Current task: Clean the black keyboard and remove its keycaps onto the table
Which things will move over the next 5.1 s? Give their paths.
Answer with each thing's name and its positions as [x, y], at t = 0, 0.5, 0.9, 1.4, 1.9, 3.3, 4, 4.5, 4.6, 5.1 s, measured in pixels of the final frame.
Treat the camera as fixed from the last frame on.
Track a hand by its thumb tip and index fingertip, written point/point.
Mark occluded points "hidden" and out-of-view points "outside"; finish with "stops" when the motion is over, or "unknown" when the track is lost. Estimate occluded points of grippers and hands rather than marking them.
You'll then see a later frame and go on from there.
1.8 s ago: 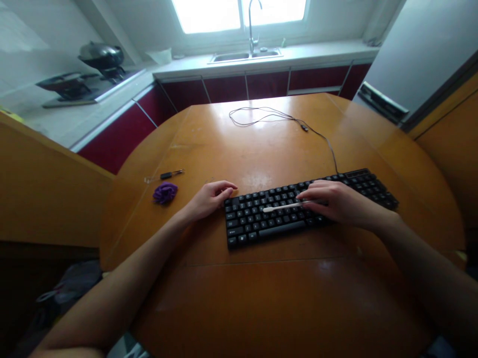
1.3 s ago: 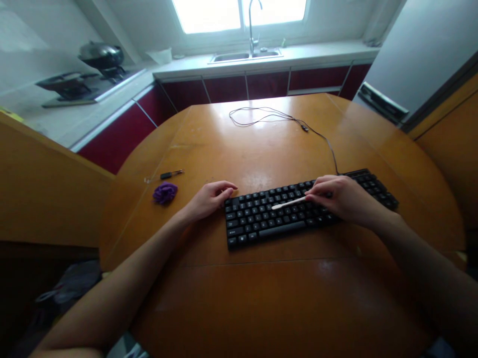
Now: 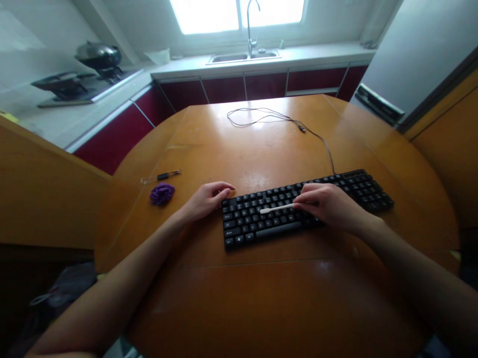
white cleaning brush: [282, 207] [253, 215] [248, 215] [239, 227] [259, 221] [274, 217] [281, 214] [274, 217] [278, 216] [297, 208]
right hand: [295, 205]/[298, 210] [273, 214]/[267, 217] [278, 215]/[263, 216] [272, 223]/[254, 228] [291, 217]/[276, 223] [298, 217]/[292, 220] [304, 216]/[301, 219] [299, 219]/[294, 221] [301, 217]/[299, 222] [318, 203]/[316, 208]

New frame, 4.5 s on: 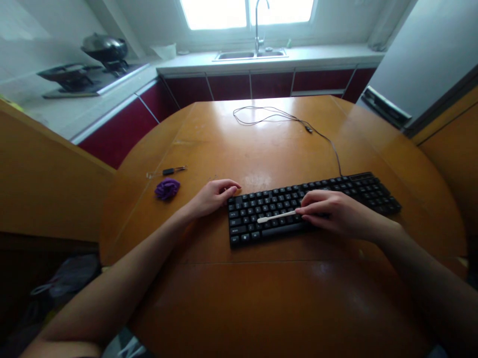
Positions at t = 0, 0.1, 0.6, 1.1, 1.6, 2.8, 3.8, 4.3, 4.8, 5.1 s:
white cleaning brush: [280, 216] [284, 215] [304, 208] [295, 209] [299, 209] [324, 205] [312, 206] [307, 195] [299, 207] [299, 207]
right hand: [306, 219]/[300, 221] [308, 217]/[305, 222] [325, 204]/[322, 209] [315, 205]/[316, 209] [315, 205]/[320, 208] [334, 203]/[346, 204] [326, 204]/[336, 205] [324, 193]/[327, 197] [316, 204]/[321, 208] [316, 203]/[325, 210]

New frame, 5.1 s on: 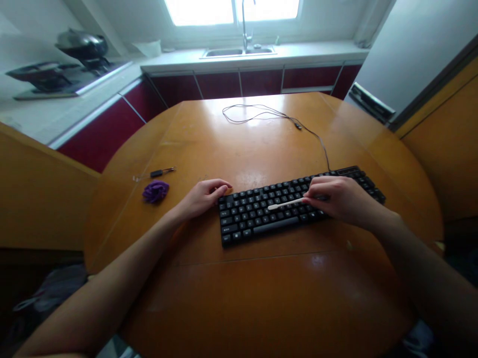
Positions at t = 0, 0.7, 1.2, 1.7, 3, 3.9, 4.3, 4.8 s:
white cleaning brush: [289, 203] [291, 209] [289, 207] [257, 220] [261, 226] [271, 222] [276, 220] [264, 223]
right hand: [305, 199]/[314, 205] [306, 205]/[319, 210] [306, 205]/[313, 209] [282, 220]/[274, 223] [290, 219]/[275, 222] [290, 217]/[295, 224] [295, 216]/[298, 221] [286, 218]/[287, 224]

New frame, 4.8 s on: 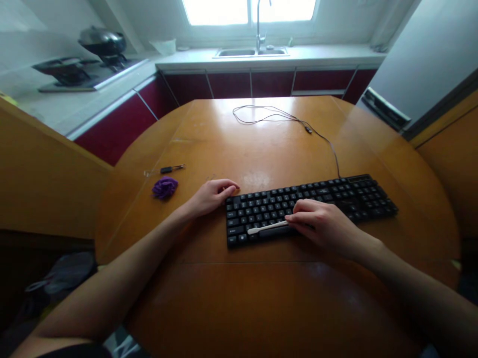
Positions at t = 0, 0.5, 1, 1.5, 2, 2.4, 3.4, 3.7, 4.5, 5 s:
white cleaning brush: [270, 227] [307, 219] [342, 212] [343, 212] [343, 212] [347, 210] [290, 224] [260, 232] [247, 249] [265, 247]
right hand: [293, 223]/[294, 229] [325, 215]/[327, 219] [361, 208]/[366, 213] [361, 207]/[366, 213] [361, 208]/[366, 214] [365, 207]/[369, 213] [310, 223]/[316, 227] [282, 234]/[287, 241] [269, 247]/[277, 256] [289, 244]/[295, 251]

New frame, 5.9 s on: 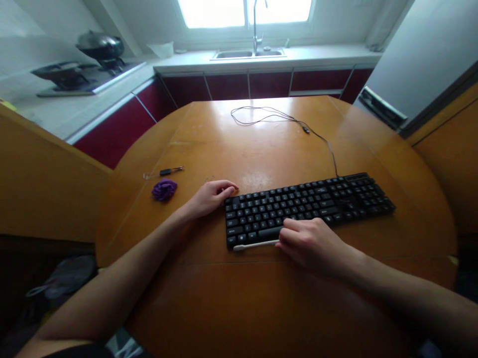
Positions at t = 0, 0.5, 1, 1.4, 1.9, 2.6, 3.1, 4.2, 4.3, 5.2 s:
white cleaning brush: [258, 245] [281, 237] [332, 228] [377, 222] [412, 220] [396, 199] [376, 191] [373, 220] [371, 214] [366, 212]
right hand: [282, 240]/[291, 247] [304, 232]/[313, 241] [356, 229]/[359, 235] [404, 230]/[406, 236] [436, 241]/[436, 247] [416, 213]/[412, 224] [401, 203]/[396, 209] [389, 241]/[390, 250] [385, 233]/[386, 242] [380, 235]/[383, 245]

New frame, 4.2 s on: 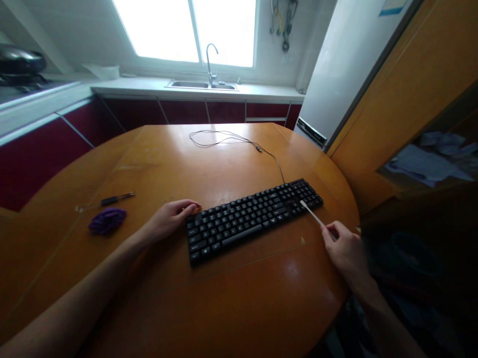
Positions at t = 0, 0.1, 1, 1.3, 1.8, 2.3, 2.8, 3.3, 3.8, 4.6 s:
white cleaning brush: [312, 214] [310, 210] [308, 209] [318, 219] [333, 212] [331, 209] [328, 214] [318, 215] [314, 215] [309, 225]
right hand: [323, 227]/[326, 234] [320, 222]/[323, 229] [318, 224]/[322, 232] [329, 234]/[334, 242] [348, 221]/[350, 226] [346, 213]/[346, 214] [345, 220]/[345, 221] [332, 217]/[332, 218] [328, 214]/[329, 216] [324, 232]/[323, 235]

